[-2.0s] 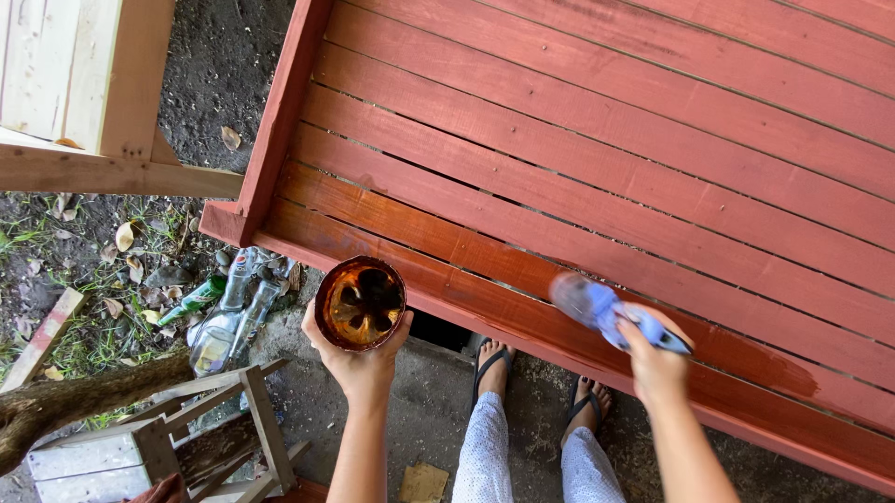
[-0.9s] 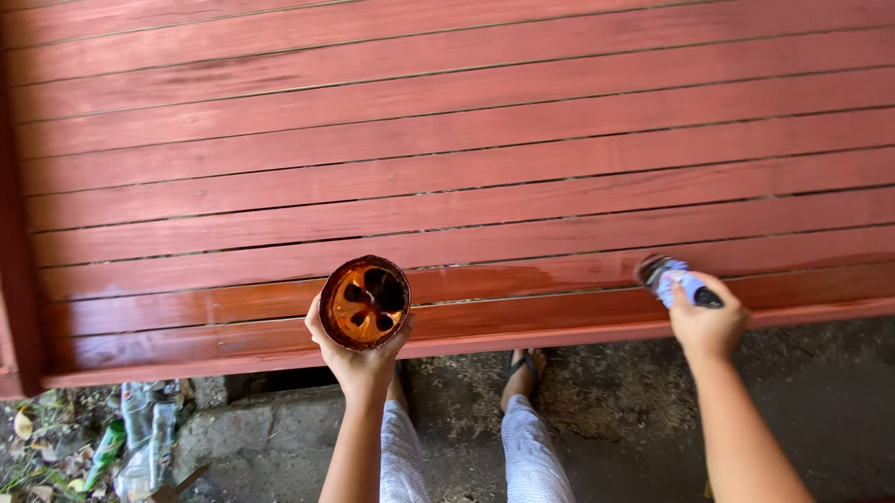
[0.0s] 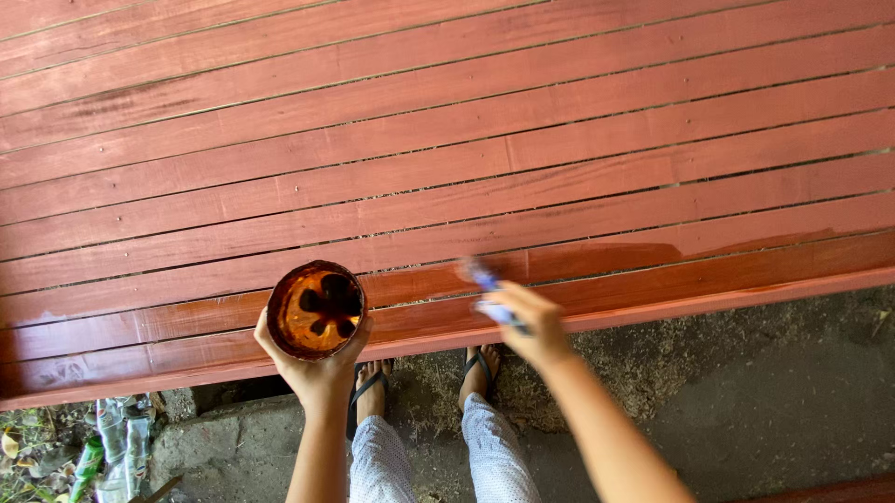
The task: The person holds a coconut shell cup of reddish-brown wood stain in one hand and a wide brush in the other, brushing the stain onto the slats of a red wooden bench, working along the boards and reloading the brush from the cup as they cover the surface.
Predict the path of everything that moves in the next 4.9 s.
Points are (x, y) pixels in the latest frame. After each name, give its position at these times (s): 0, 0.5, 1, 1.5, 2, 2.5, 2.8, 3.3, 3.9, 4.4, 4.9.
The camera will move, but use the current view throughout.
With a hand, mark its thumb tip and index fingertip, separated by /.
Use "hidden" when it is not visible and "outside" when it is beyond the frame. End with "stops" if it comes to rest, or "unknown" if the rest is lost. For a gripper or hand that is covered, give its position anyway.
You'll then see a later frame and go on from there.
round dark brown stain cup: (316, 310) (317, 309) (305, 309) (249, 318) (223, 324) (187, 325) (219, 320) (274, 307) (261, 291) (262, 280) (449, 268)
wide paintbrush wrapped in blue cloth: (491, 295) (508, 304) (486, 305) (389, 313) (464, 300) (359, 314) (353, 325) (519, 311) (379, 337) (403, 298) (666, 257)
left hand: (365, 319)/(281, 302) (364, 317)/(281, 299) (350, 326)/(268, 298) (299, 330)/(213, 311) (275, 334)/(188, 319) (243, 329)/(146, 318) (271, 331)/(183, 312) (316, 325)/(234, 291) (309, 310)/(226, 274) (314, 301)/(225, 267) (484, 292)/(414, 245)
right hand: (498, 314)/(484, 298) (517, 325)/(507, 313) (492, 333)/(480, 319) (379, 334)/(372, 325) (460, 326)/(451, 305) (364, 331)/(349, 312) (355, 350)/(345, 338) (523, 322)/(518, 310) (372, 362)/(367, 354) (405, 304)/(404, 288) (666, 262)/(679, 252)

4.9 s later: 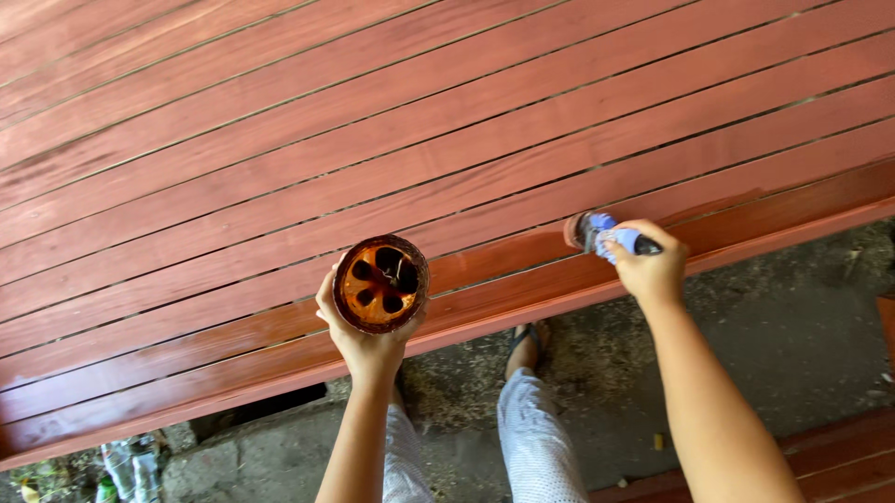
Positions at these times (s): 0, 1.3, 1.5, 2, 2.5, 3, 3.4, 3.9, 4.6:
round dark brown stain cup: (380, 284) (566, 238) (541, 224) (513, 208) (473, 200) (505, 205) (578, 194) (628, 186) (676, 152)
wide paintbrush wrapped in blue cloth: (608, 236) (679, 239) (676, 241) (795, 210) (483, 282) (713, 226) (841, 170) (692, 214) (691, 232)
left hand: (420, 301)/(341, 268) (577, 267)/(549, 203) (552, 255)/(518, 192) (529, 240)/(484, 176) (507, 230)/(436, 169) (537, 231)/(468, 181) (614, 216)/(549, 178) (661, 214)/(596, 164) (707, 184)/(646, 120)
right hand: (609, 241)/(620, 229) (673, 241)/(680, 227) (683, 245)/(692, 234) (783, 214)/(799, 205) (475, 296)/(478, 285) (720, 242)/(725, 224) (828, 178)/(840, 169) (696, 224)/(697, 209) (693, 241)/(694, 233)

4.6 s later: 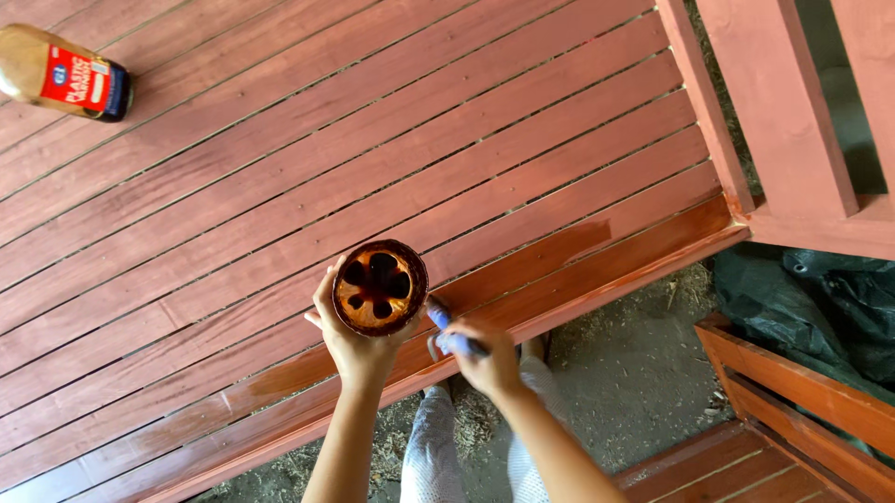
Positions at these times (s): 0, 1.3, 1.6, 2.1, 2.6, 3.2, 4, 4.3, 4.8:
round dark brown stain cup: (379, 288) (502, 261) (492, 261) (504, 261) (527, 260) (538, 261) (542, 259) (534, 257) (445, 291)
wide paintbrush wrapped in blue cloth: (450, 331) (610, 244) (559, 271) (560, 279) (612, 243) (692, 210) (621, 246) (691, 228) (593, 256)
left hand: (421, 307)/(337, 269) (541, 275)/(466, 248) (531, 275)/(455, 252) (544, 276)/(466, 251) (565, 277)/(487, 244) (576, 283)/(502, 242) (580, 280)/(504, 243) (574, 276)/(494, 243) (490, 295)/(407, 288)
right hand: (453, 339)/(452, 333) (607, 267)/(604, 265) (567, 298)/(565, 287) (567, 299)/(569, 292) (618, 259)/(616, 247) (669, 239)/(667, 224) (627, 263)/(626, 251) (688, 244)/(691, 230) (590, 270)/(590, 254)

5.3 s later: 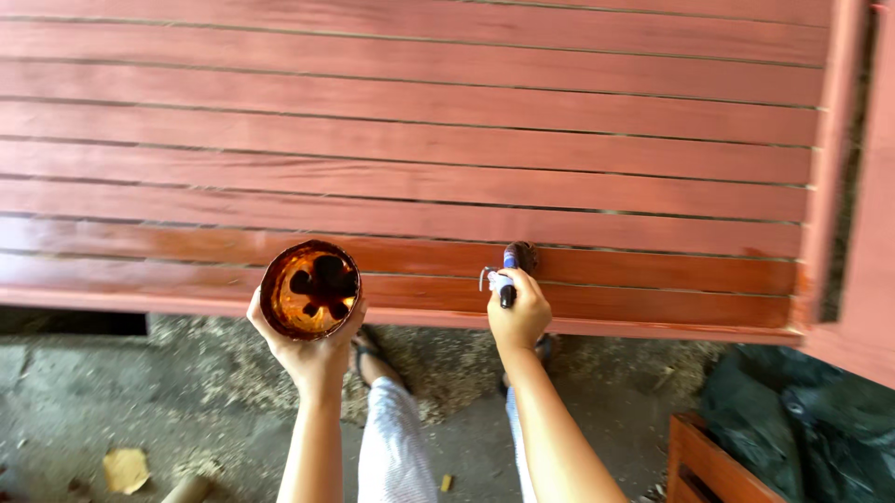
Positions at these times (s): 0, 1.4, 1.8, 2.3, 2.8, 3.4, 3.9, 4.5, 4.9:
round dark brown stain cup: (310, 289) (146, 319) (134, 299) outside outside outside outside (113, 335) (195, 352)
wide paintbrush wrapped in blue cloth: (510, 274) (445, 266) (396, 267) (159, 252) outside (21, 199) outside outside (94, 424)
left hand: (360, 302)/(275, 282) (202, 313)/(109, 319) (187, 295)/(97, 298) (9, 311)/outside outside (14, 307)/outside outside (218, 373)/(3, 289) (291, 390)/(80, 289)
right hand: (498, 282)/(502, 269) (444, 273)/(450, 261) (393, 279)/(394, 264) (154, 259)/(146, 251) outside (12, 209)/(15, 185) outside outside (50, 436)/(47, 380)

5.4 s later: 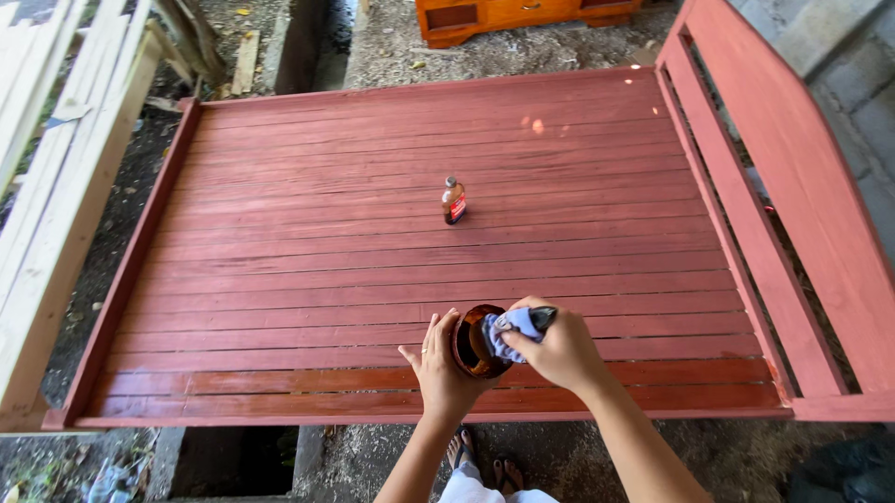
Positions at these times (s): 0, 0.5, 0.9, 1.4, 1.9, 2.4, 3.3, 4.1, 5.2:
round dark brown stain cup: (478, 342) (498, 332) (506, 354) (509, 353) (536, 349) (506, 344) (478, 352) (478, 359) (499, 352)
wide paintbrush wrapped in blue cloth: (515, 331) (610, 341) (602, 365) (593, 371) (733, 374) (546, 376) (576, 376) (510, 393) (644, 402)
left hand: (502, 369)/(454, 313) (515, 362)/(472, 307) (524, 375)/(485, 332) (530, 372)/(492, 335) (556, 370)/(518, 332) (528, 361)/(489, 330) (500, 370)/(461, 337) (499, 378)/(457, 342) (520, 373)/(482, 336)
right hand: (505, 333)/(507, 321) (637, 343)/(634, 334) (604, 363)/(607, 357) (591, 369)/(593, 364) (721, 375)/(729, 367) (541, 388)/(544, 378) (566, 389)/(565, 374) (507, 406)/(505, 396) (649, 428)/(641, 408)

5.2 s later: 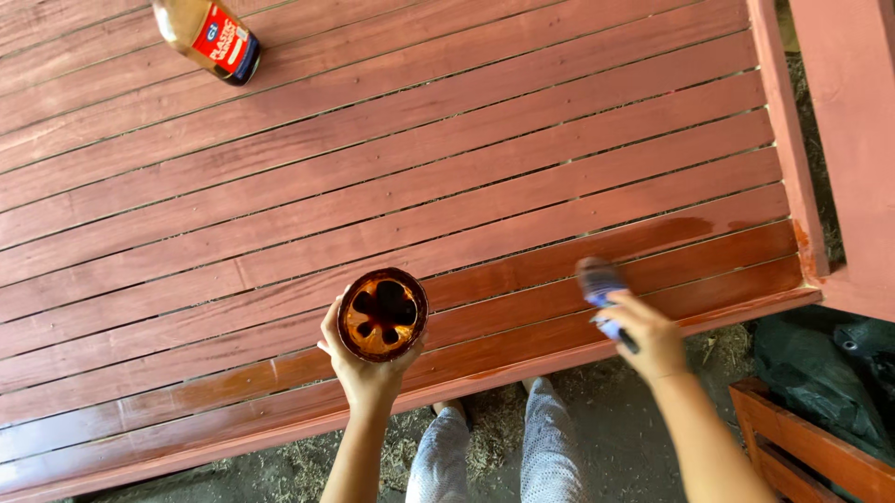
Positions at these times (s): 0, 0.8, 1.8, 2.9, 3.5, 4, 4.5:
round dark brown stain cup: (382, 316) (507, 253) (524, 253) (595, 248) (616, 248) (667, 258) (660, 263)
wide paintbrush wrapped in blue cloth: (607, 302) (643, 270) (666, 259) (621, 257) (698, 267) (759, 278) (743, 272)
left hand: (422, 336)/(345, 298) (542, 279)/(475, 233) (562, 278)/(495, 232) (622, 279)/(570, 217) (637, 278)/(593, 211) (670, 279)/(656, 220) (652, 284)/(658, 224)
right hand: (614, 334)/(604, 314) (630, 292)/(628, 277) (665, 285)/(662, 269) (639, 276)/(638, 264) (693, 275)/(697, 258) (748, 278)/(751, 268) (728, 266)/(732, 259)

